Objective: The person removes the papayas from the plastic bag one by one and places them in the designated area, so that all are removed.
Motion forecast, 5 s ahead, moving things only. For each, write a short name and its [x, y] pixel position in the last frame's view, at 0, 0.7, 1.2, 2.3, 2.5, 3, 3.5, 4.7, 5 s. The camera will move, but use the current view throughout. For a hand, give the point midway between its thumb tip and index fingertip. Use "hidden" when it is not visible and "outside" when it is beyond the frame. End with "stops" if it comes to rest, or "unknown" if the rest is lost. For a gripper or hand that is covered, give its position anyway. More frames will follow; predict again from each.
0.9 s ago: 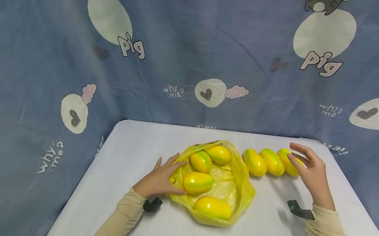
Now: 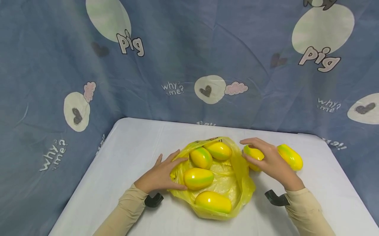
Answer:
yellow-green papaya: [219, 151] [219, 151] [216, 151] [214, 150] [214, 150] [213, 149] [216, 149] [229, 151] [236, 149]
right hand: [236, 150] [214, 153] [208, 151] [205, 151] [205, 151] [206, 151] [210, 151] [222, 151] [231, 148]

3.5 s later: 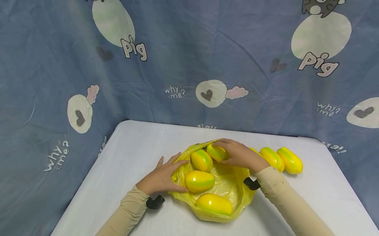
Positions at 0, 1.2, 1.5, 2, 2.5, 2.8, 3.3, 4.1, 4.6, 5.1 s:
yellow-green papaya: [217, 152] [230, 154] [238, 151] [256, 146] [275, 143] [287, 144] [305, 147] [317, 155] [313, 157] [309, 159]
right hand: [211, 154] [223, 154] [232, 150] [250, 145] [268, 144] [281, 144] [300, 146] [313, 153] [309, 155] [303, 156]

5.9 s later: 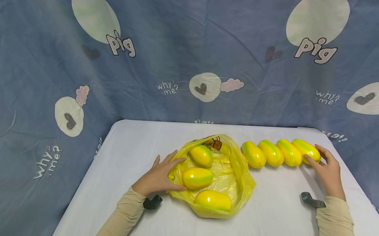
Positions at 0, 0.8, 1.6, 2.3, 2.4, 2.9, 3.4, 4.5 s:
right hand: [303, 148] [305, 147] [292, 138] [271, 141] [267, 142] [248, 140] [230, 141] [206, 143]

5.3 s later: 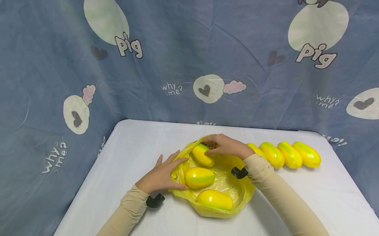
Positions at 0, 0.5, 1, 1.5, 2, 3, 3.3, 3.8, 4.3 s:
yellow-green papaya: [203, 155] [202, 155] [207, 155] [208, 155] [214, 153] [238, 153] [246, 153] [255, 159] [263, 172]
right hand: [197, 149] [193, 151] [196, 152] [197, 152] [203, 149] [231, 149] [238, 148] [247, 155] [253, 163]

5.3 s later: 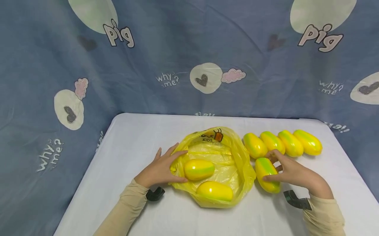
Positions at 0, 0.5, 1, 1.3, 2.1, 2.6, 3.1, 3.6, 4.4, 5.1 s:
right hand: [258, 168] [257, 167] [257, 166] [257, 167] [258, 168] [256, 167] [258, 168] [259, 168] [264, 169] [265, 159]

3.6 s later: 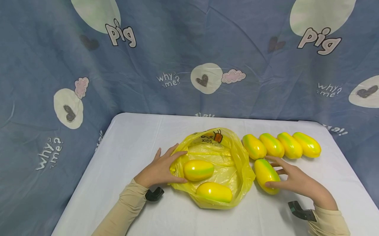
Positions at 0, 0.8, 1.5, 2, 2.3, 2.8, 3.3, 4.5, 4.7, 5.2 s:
right hand: [259, 169] [264, 170] [265, 160] [244, 156] [232, 154] [216, 157] [199, 168] [193, 167] stops

